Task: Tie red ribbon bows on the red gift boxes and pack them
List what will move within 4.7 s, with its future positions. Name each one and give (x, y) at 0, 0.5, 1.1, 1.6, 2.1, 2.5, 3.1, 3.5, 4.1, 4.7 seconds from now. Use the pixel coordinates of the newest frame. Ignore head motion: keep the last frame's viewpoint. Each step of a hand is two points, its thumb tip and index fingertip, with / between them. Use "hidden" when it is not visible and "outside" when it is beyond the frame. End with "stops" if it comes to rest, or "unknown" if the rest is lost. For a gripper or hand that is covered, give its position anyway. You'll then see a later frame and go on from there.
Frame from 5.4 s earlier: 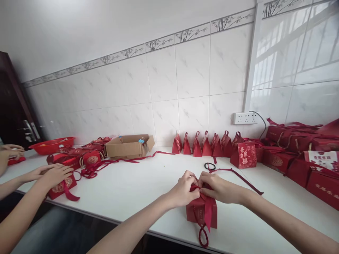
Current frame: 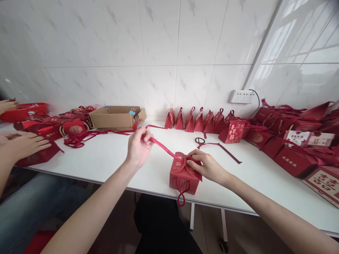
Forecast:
red satin ribbon: (163, 147) (169, 141) (168, 149) (173, 141) (170, 144) (176, 144) (187, 127) (190, 131) (168, 140) (181, 128)
left hand: (149, 128)/(145, 137) (166, 140)/(164, 128) (159, 129)/(162, 134) (172, 109)/(173, 116) (176, 118)/(176, 127) (182, 134)/(182, 142) (192, 129)/(193, 135) (198, 117)/(199, 122) (169, 117)/(170, 122) (186, 118)/(188, 130)
right hand: (188, 160)/(195, 170) (188, 156)/(191, 161) (196, 162)/(193, 163) (193, 141)/(191, 144) (213, 156)/(213, 150) (206, 143)/(205, 144) (208, 134)/(207, 134) (220, 129)/(225, 129) (206, 119)/(207, 128) (208, 120)/(209, 132)

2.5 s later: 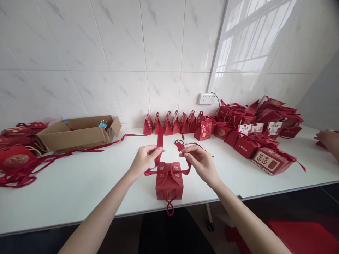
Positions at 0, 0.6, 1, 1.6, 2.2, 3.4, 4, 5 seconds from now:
red gift box with cord handles: (169, 181) (169, 181) (169, 181) (169, 181) (169, 181) (136, 186) (139, 183) (136, 180)
red satin ribbon: (158, 159) (166, 141) (168, 147) (148, 160) (160, 148) (127, 136) (133, 133) (123, 139)
left hand: (163, 148)/(163, 155) (171, 141)/(173, 146) (174, 132)/(176, 135) (147, 137)/(149, 140) (164, 136)/(167, 146) (124, 130)/(127, 139) (131, 132)/(135, 141) (122, 129)/(126, 135)
right hand: (185, 153)/(184, 154) (185, 144)/(184, 144) (195, 140)/(198, 138) (182, 135)/(184, 140) (184, 137)/(186, 145) (127, 120)/(136, 129) (126, 126)/(132, 130) (133, 150)/(133, 147)

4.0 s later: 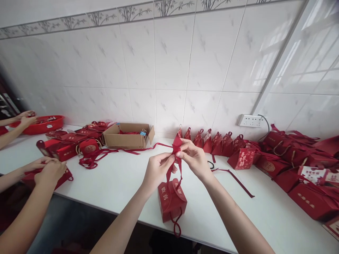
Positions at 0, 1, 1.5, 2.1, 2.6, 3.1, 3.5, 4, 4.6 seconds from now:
red satin ribbon: (176, 155) (167, 158) (174, 164) (174, 175) (175, 187) (174, 193) (173, 191) (174, 193) (174, 194)
left hand: (176, 155)/(177, 163) (169, 152)/(171, 156) (175, 162)/(175, 169) (152, 168)/(155, 169) (140, 196)/(140, 199) (139, 207)/(133, 205) (164, 198)/(162, 207) (160, 195)/(154, 205) (156, 198)/(148, 207)
right hand: (176, 152)/(178, 155) (177, 174)/(177, 171) (171, 167)/(172, 167) (197, 167)/(195, 167) (212, 174)/(218, 174) (206, 179)/(210, 174) (180, 185)/(183, 189) (188, 183)/(193, 191) (190, 184)/(197, 189)

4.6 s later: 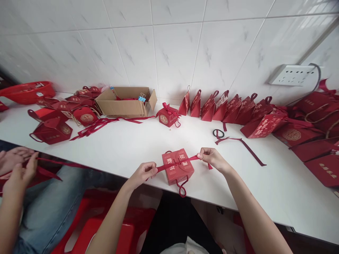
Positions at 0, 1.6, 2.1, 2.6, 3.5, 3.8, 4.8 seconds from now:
red gift box with cord handles: (177, 167) hidden hidden (180, 169) (180, 171) (177, 171) (177, 176)
red satin ribbon: (177, 163) hidden hidden (182, 165) (174, 165) (168, 168) (174, 164)
left hand: (158, 168)/(151, 175) (62, 153)/(71, 150) unknown

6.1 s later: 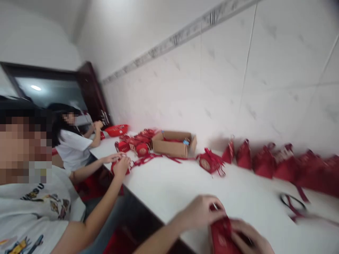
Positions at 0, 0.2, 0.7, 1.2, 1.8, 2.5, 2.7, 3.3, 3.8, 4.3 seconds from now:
red gift box with cord handles: (225, 236) (230, 244) (233, 245) (232, 247) (232, 245) (231, 243) (231, 243) (231, 244) (231, 244) (226, 239)
red satin ribbon: (222, 222) (225, 223) (227, 221) (230, 228) (232, 229) (228, 229) (229, 230) (230, 234) (230, 233) (226, 230)
left hand: (223, 209)/(223, 209) (223, 212)/(222, 213) (224, 225)/(228, 227) (227, 222)/(231, 236) (227, 223)/(233, 240) (216, 227)/(218, 233) (215, 228)/(216, 237) (214, 227)/(215, 238) (218, 231)/(216, 236) (214, 226)/(211, 231)

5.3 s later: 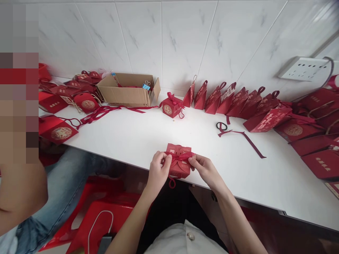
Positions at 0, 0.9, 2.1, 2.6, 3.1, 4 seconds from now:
left hand: (169, 155)/(167, 165) (173, 156)/(167, 164) (172, 161)/(169, 161) (173, 159)/(176, 152) (174, 159)/(180, 149) (173, 159)/(182, 151)
right hand: (189, 156)/(193, 167) (186, 159)/(187, 154) (199, 145)/(201, 150) (194, 155)/(193, 167) (195, 147)/(197, 154) (192, 165)/(189, 164)

